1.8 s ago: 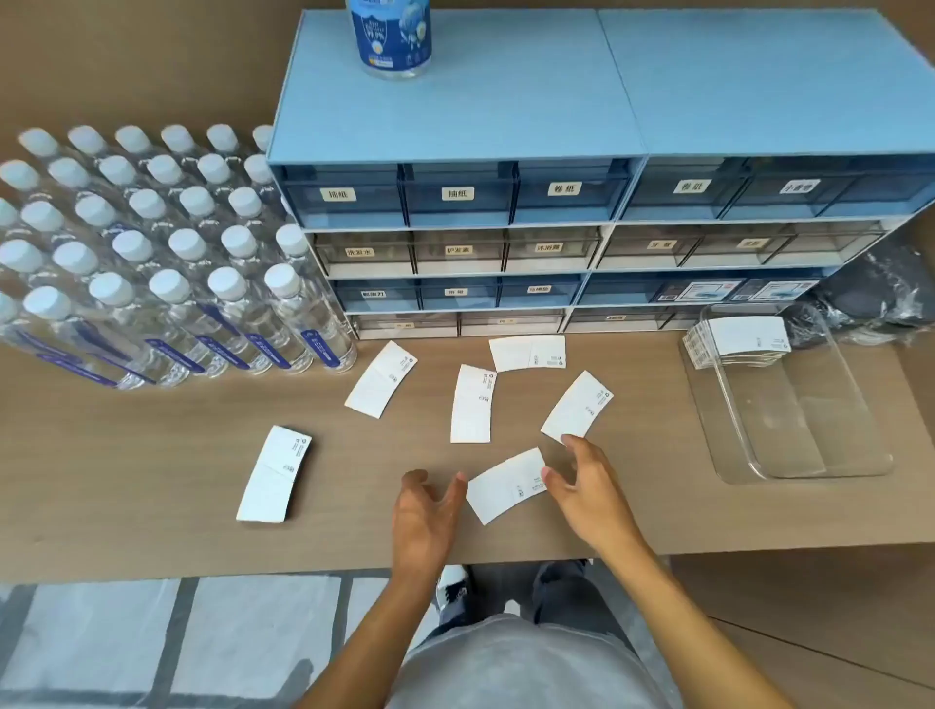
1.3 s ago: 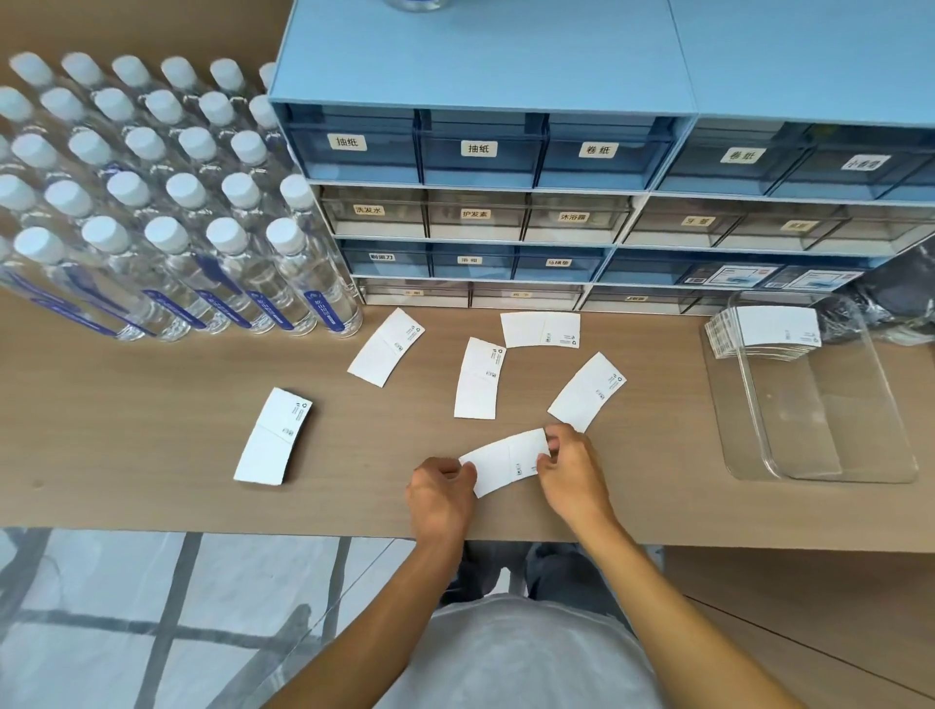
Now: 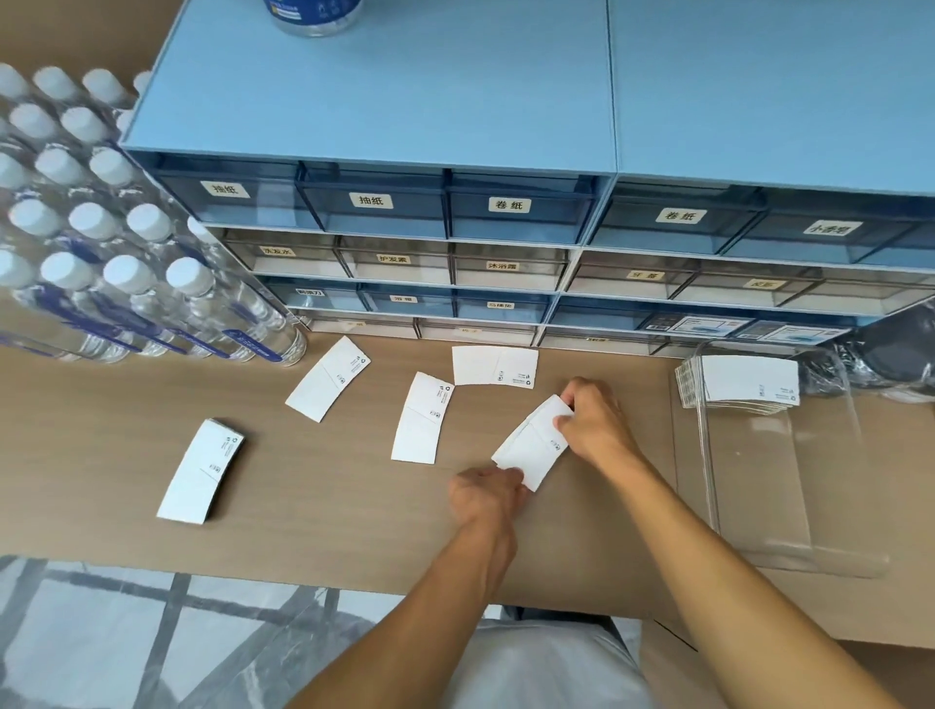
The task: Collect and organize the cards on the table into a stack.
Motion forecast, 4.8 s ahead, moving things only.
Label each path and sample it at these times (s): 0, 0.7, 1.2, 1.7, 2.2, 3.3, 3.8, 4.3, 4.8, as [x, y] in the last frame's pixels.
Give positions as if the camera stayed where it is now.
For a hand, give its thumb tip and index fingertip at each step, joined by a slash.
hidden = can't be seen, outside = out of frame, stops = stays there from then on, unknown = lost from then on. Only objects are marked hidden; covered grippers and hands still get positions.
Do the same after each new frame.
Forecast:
white paper card: [533, 443] [515, 445] [425, 421] [398, 420] [396, 421] [492, 369] [416, 398] [308, 386] [319, 385]
left hand: [518, 481]/[513, 478] [500, 473]/[495, 472] [422, 461]/[415, 464] [402, 464]/[393, 463] [395, 459]/[377, 456] [462, 380]/[461, 375] [395, 420]/[384, 418] [295, 406]/[284, 413] [305, 404]/[288, 412]
right hand: [565, 421]/[562, 410] [544, 428]/[550, 419] [441, 387]/[436, 374] [412, 388]/[407, 375] [423, 399]/[423, 388] [520, 376]/[533, 376] [451, 387]/[454, 388] [342, 370]/[348, 372] [352, 369]/[350, 365]

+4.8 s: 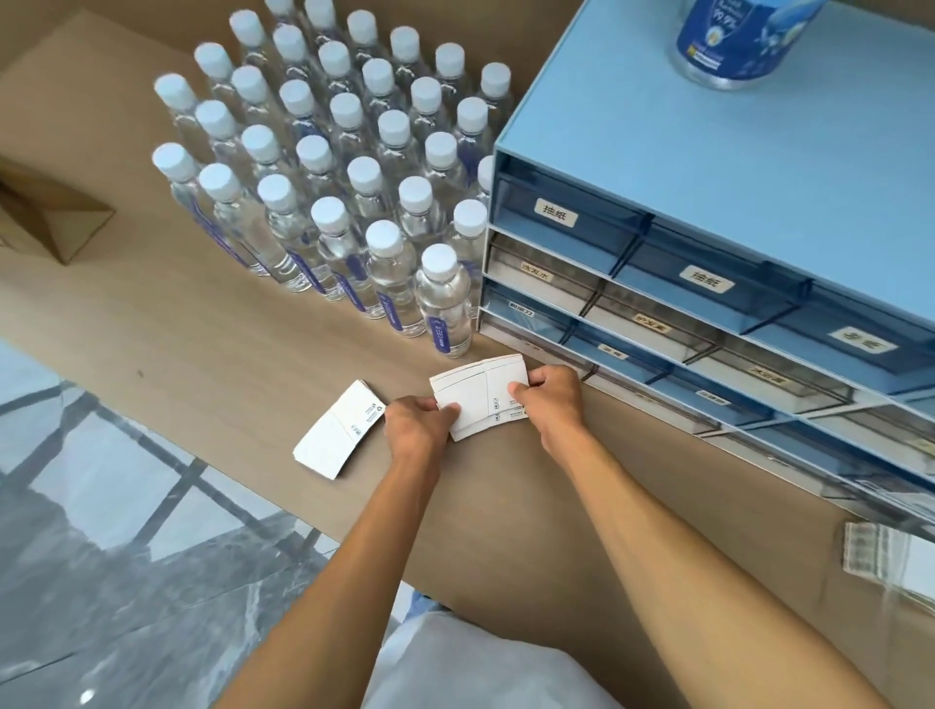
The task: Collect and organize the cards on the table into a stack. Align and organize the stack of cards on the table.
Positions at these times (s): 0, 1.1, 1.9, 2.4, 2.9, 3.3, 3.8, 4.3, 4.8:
white paper card: [481, 395] [649, 574] [643, 562] [638, 564] [647, 554] [638, 545] [638, 540] [615, 511] [437, 463]
left hand: [456, 404]/[441, 408] [598, 563]/[613, 549] [631, 570]/[626, 533] [612, 533]/[629, 543] [614, 519]/[637, 553] [605, 512]/[613, 548] [603, 506]/[620, 537] [589, 521]/[589, 499] [409, 470]/[390, 485]
right hand: [510, 388]/[516, 387] [664, 602]/[679, 585] [701, 579]/[688, 557] [691, 575]/[681, 556] [698, 568]/[681, 548] [691, 557]/[675, 539] [691, 552]/[676, 535] [657, 525]/[659, 508] [466, 456]/[473, 445]

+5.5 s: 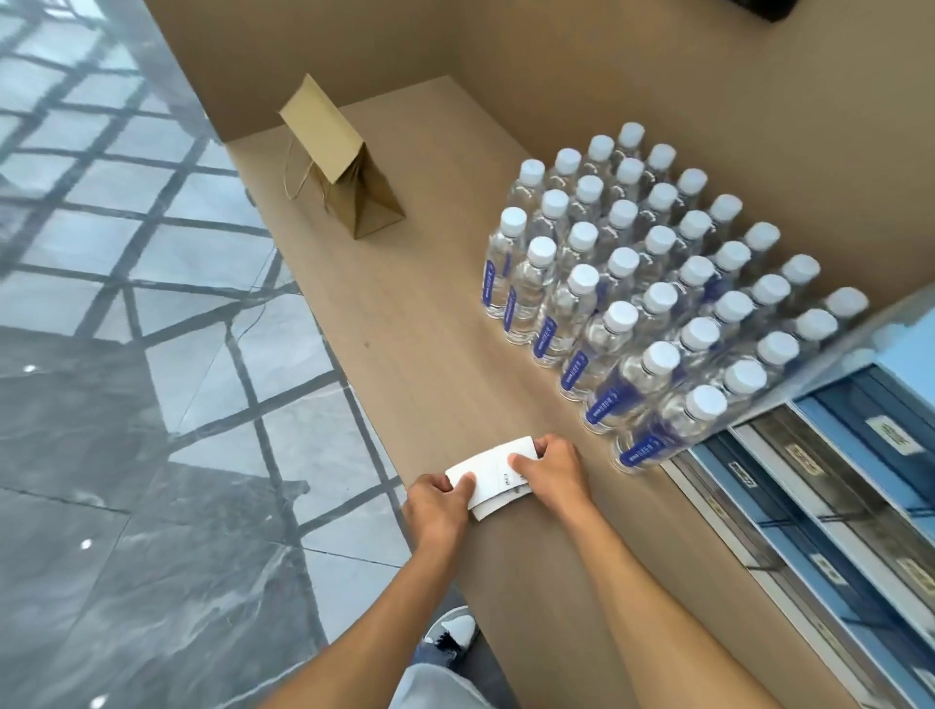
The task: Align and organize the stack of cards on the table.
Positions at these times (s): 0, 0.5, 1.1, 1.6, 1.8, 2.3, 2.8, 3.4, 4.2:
white paper card: [492, 469] [500, 470] [693, 683] outside outside outside outside outside outside
left hand: [466, 469]/[455, 488] [481, 472]/[470, 488] [663, 686]/[672, 650] outside outside outside outside outside outside
right hand: [511, 457]/[524, 456] [516, 464]/[530, 459] outside outside outside outside outside outside outside

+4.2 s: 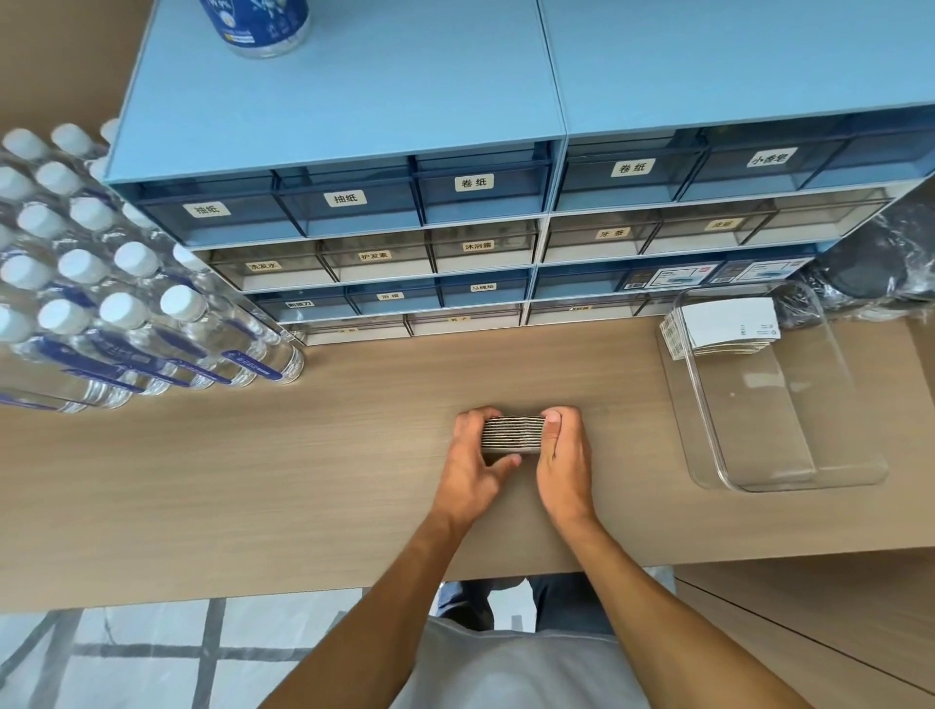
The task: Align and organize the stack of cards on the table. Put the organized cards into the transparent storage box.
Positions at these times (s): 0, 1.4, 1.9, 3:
white paper card: [513, 434] [647, 384] [802, 369] [726, 368]
left hand: [518, 459]/[499, 416] [653, 416]/[628, 397] [808, 382]/[806, 399] [724, 371]/[715, 394]
right hand: [552, 415]/[543, 422] [655, 393]/[658, 390] [807, 371]/[805, 389] [741, 373]/[739, 396]

